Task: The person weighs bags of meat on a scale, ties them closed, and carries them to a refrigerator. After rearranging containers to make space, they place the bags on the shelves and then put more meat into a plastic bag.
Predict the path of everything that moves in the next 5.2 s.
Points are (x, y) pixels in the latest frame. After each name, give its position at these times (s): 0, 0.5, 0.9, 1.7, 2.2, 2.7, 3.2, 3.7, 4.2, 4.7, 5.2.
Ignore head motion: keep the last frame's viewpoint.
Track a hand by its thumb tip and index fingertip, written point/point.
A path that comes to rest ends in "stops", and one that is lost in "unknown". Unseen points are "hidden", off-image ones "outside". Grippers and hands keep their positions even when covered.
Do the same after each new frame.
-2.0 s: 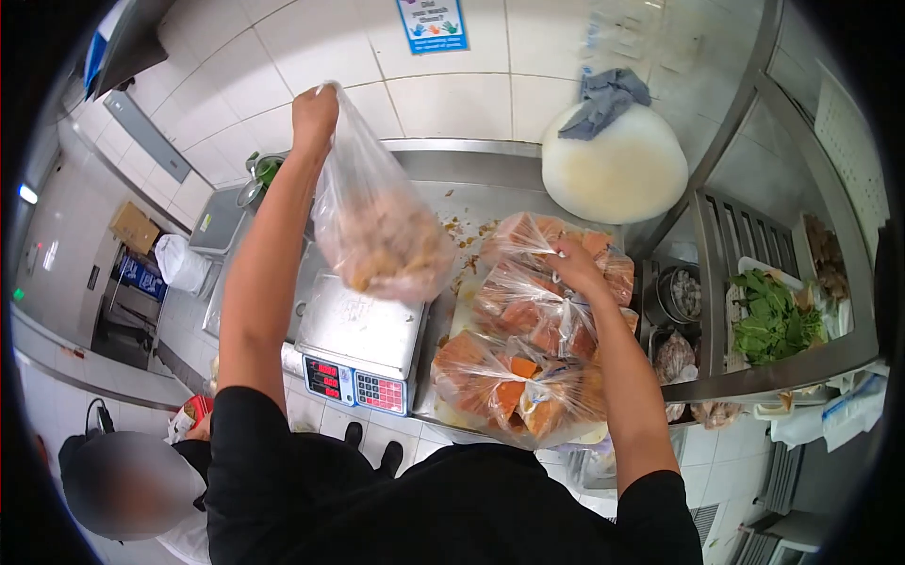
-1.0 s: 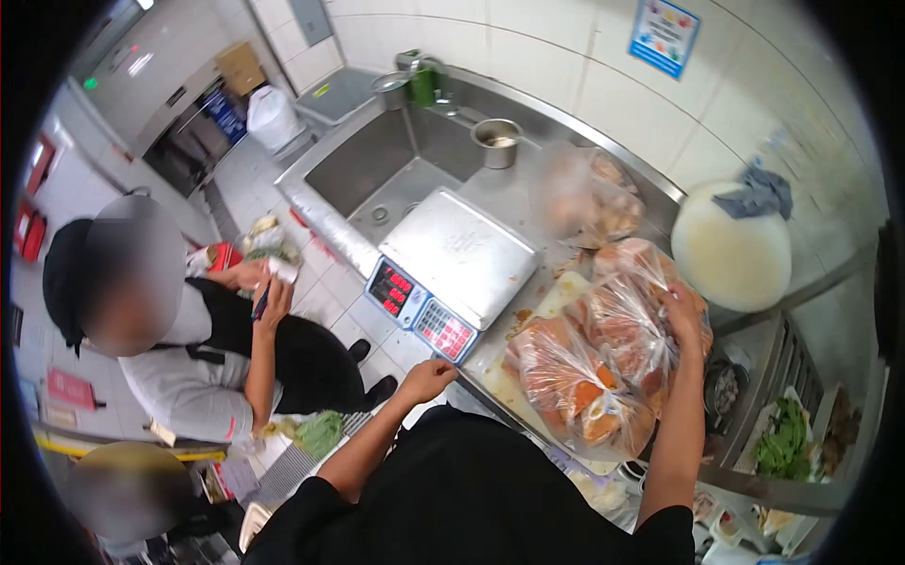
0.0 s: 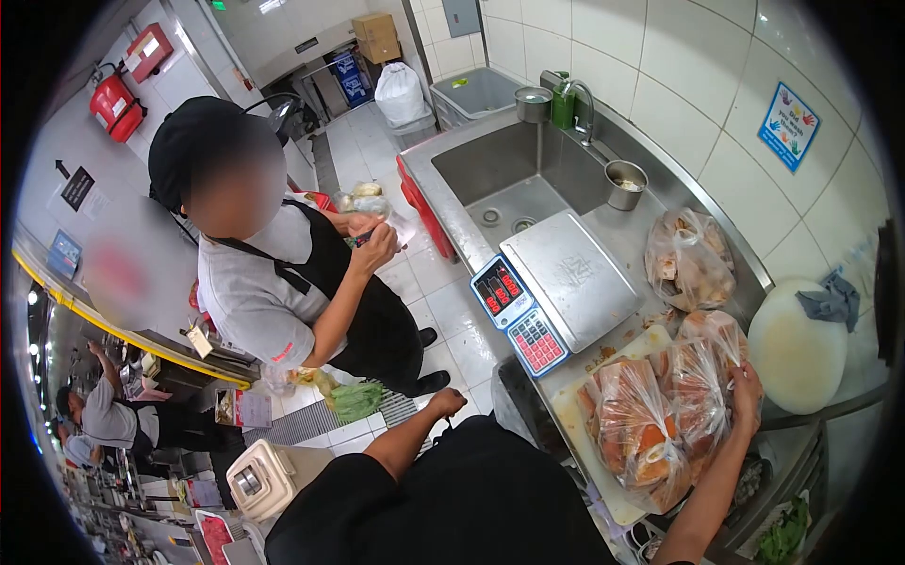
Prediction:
clear bag of pork belly chunks: (714, 343) (714, 343) (714, 343) (720, 351) (719, 361) (717, 359) (714, 361) (725, 368) (796, 401) outside outside
left hand: (466, 400)/(460, 404) (467, 403)/(462, 407) (470, 396)/(469, 399) (663, 446)/(686, 431) (687, 444)/(699, 437) (697, 441)/(712, 438) (687, 434)/(701, 430) (668, 479)/(694, 449) (657, 482)/(684, 450) (608, 456)/(618, 447) (521, 480)/(528, 472)
right hand: (736, 369)/(734, 375) (736, 368)/(735, 371) (736, 368)/(736, 367) (750, 358)/(747, 366) (750, 372)/(750, 379) (740, 378)/(741, 386) (745, 369)/(746, 369) (770, 357)/(768, 365) unknown

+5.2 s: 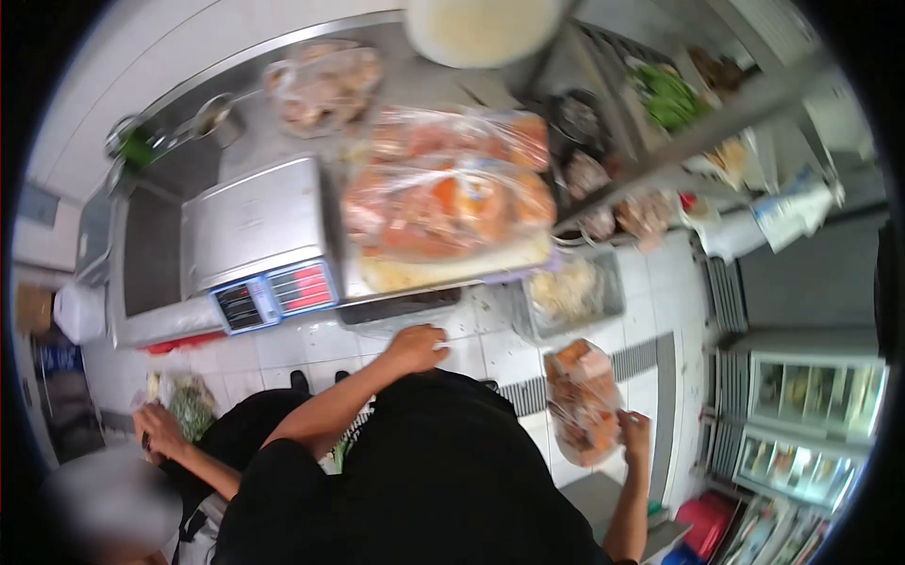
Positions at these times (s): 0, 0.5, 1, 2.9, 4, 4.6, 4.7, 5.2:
clear bag of pork belly chunks: (583, 401) (586, 449) (600, 466) (709, 427) (745, 378) (759, 365) (760, 365) (771, 360)
grey refrigerator door: (806, 282) (806, 282) (806, 282) (827, 254) (830, 204) stops
left hand: (447, 351)/(442, 340) (493, 356)/(482, 354) (551, 343)/(541, 344) (838, 295)/(837, 290) (848, 254)/(849, 251) (853, 255)/(857, 249) stops
right hand: (619, 413)/(617, 420) (592, 452)/(585, 455) (600, 477)/(592, 483) (703, 436)/(703, 436) (744, 382)/(740, 384) (756, 384)/(753, 376) (757, 390)/(754, 381) (770, 370)/(768, 365)

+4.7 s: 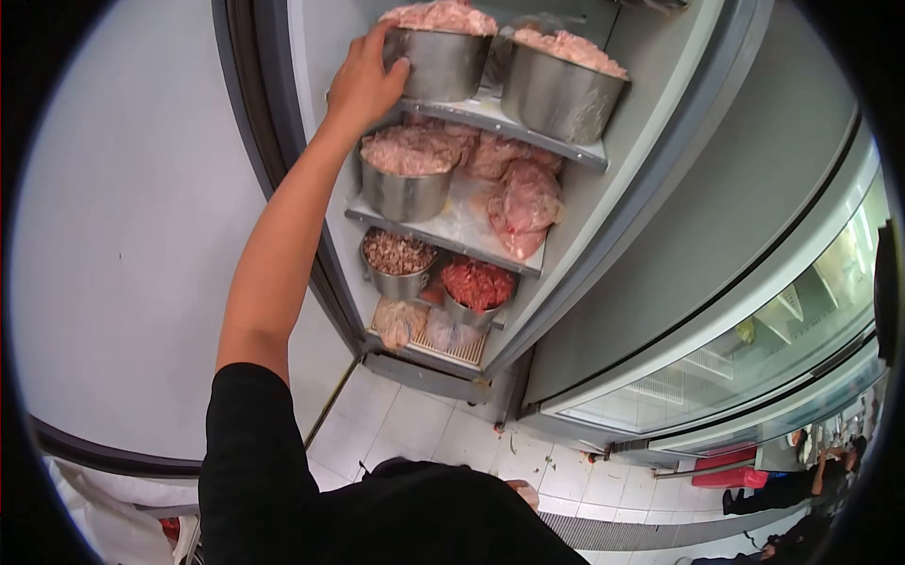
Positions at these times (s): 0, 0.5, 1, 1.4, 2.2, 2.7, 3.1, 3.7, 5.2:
clear bag of pork belly chunks: (522, 494) (520, 497) (518, 502) (520, 493) (526, 477) (529, 466) (528, 475) (525, 488) (531, 487)
steel pot of pink meat: (440, 52) (442, 50) (439, 48) (393, 49) outside outside outside outside outside
steel pot of pink meat: (563, 88) (563, 88) (563, 88) (563, 88) (563, 88) (563, 88) (563, 88) (565, 88) outside
left hand: (404, 62)/(393, 25) (427, 44)/(394, 29) (444, 39)/(413, 39) (393, 36)/(366, 31) outside unknown
right hand: (529, 560)/(511, 552) (530, 518)/(514, 520) (527, 504)/(519, 513) (505, 493)/(507, 494) unknown

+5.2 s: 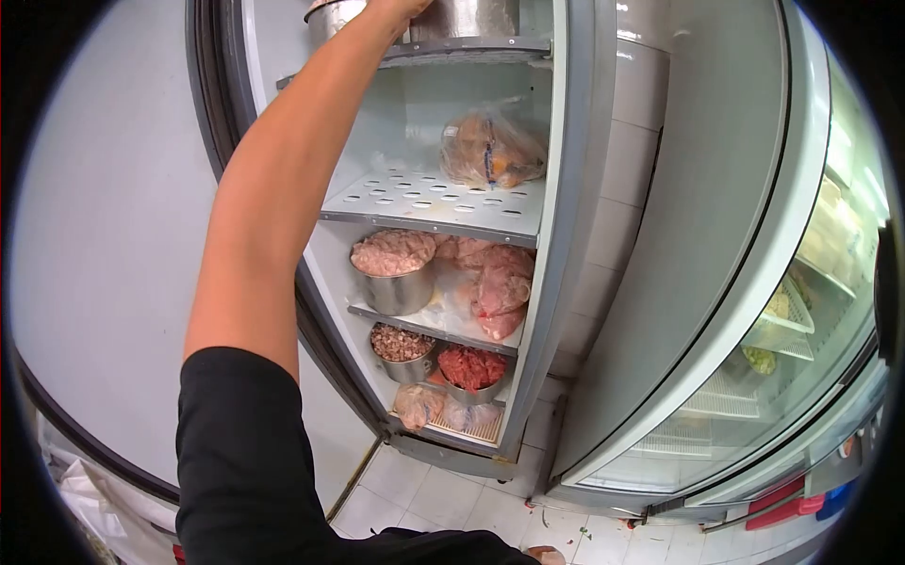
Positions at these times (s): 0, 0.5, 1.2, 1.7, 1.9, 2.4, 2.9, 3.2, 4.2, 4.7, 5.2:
clear bag of pork belly chunks: (544, 557) outside outside (557, 550) (561, 546) (557, 552) (544, 556) (502, 525) (313, 161) (413, 118) (439, 122)
knotted bag of meat with blue print: (491, 150) (498, 153) (437, 162) (364, 355) (420, 349) (477, 278) (454, 273) stops
left hand: outside (494, 117)/(472, 122) (397, 79)/(403, 78) (315, 266)/(322, 267) (370, 274)/(376, 280) (487, 310)/(467, 278) (452, 354)/(435, 323) (444, 469)/(448, 447) (311, 123)/(365, 117) (406, 91)/(435, 81) (435, 120)/(432, 109)
right hand: (560, 558)/(559, 557) outside outside (566, 561)/(565, 561) (568, 558)/(573, 557) outside outside/(568, 564) (571, 530)/(567, 541) (298, 131)/(317, 108) (411, 113)/(419, 105) (454, 111)/(461, 93)

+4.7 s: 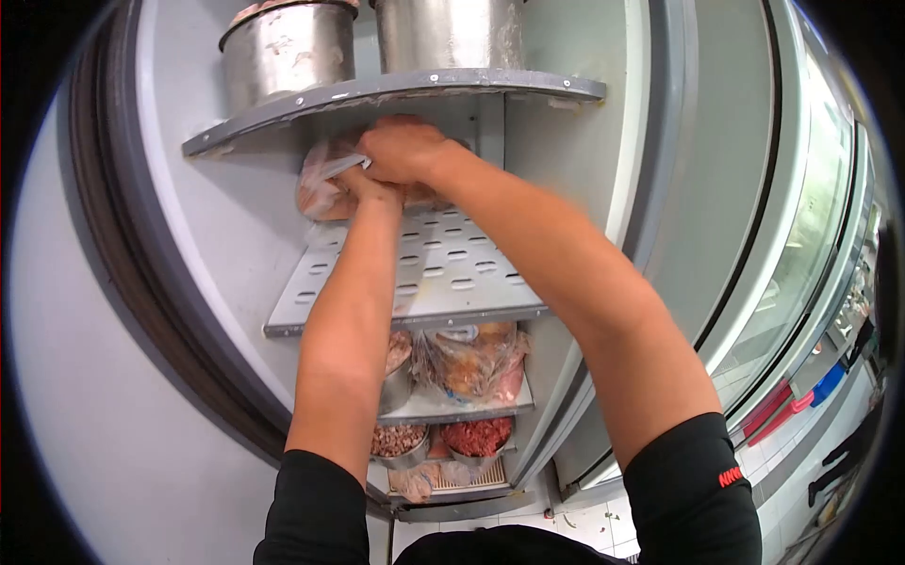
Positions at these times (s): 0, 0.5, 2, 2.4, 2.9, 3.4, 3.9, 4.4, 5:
clear bag of pork belly chunks: (379, 178) (388, 175) (289, 283) stops
left hand: (344, 141)/(377, 124) (369, 172)/(361, 159) (359, 517)/(355, 513) outside unknown
right hand: (376, 172)/(380, 158) (399, 159)/(403, 135) (353, 445)/(369, 452) (486, 555)/(481, 554) outside outside unknown

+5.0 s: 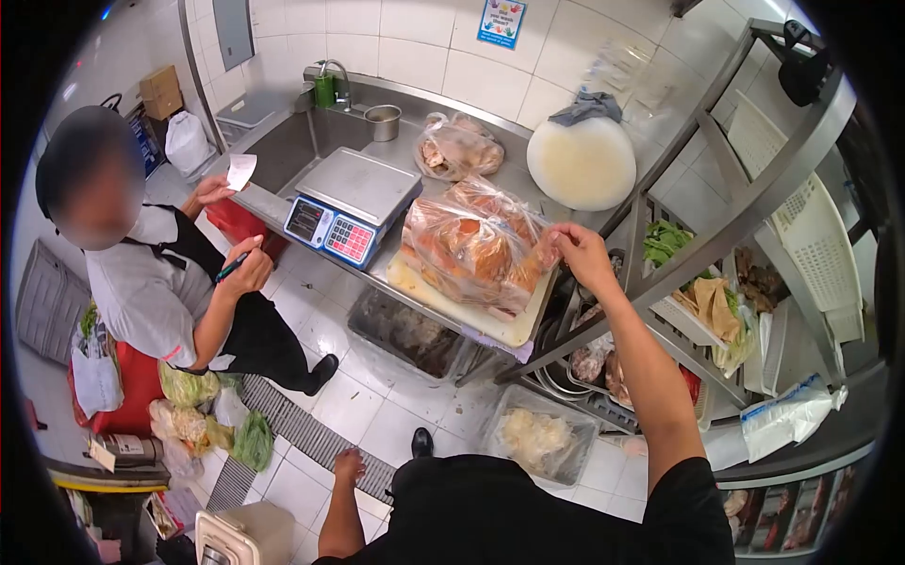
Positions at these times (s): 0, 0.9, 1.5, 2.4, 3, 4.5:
left hand: (356, 450)/(357, 450) (356, 454)/(357, 456) (367, 457)/(367, 459) (367, 453)/(365, 456) (365, 454)/(364, 455) (354, 379)/(356, 384)
right hand: (556, 235)/(555, 234) (533, 450)/(531, 452) (541, 436)/(540, 436) (539, 440)/(537, 441) (538, 440)/(535, 441) (506, 202)/(511, 196)

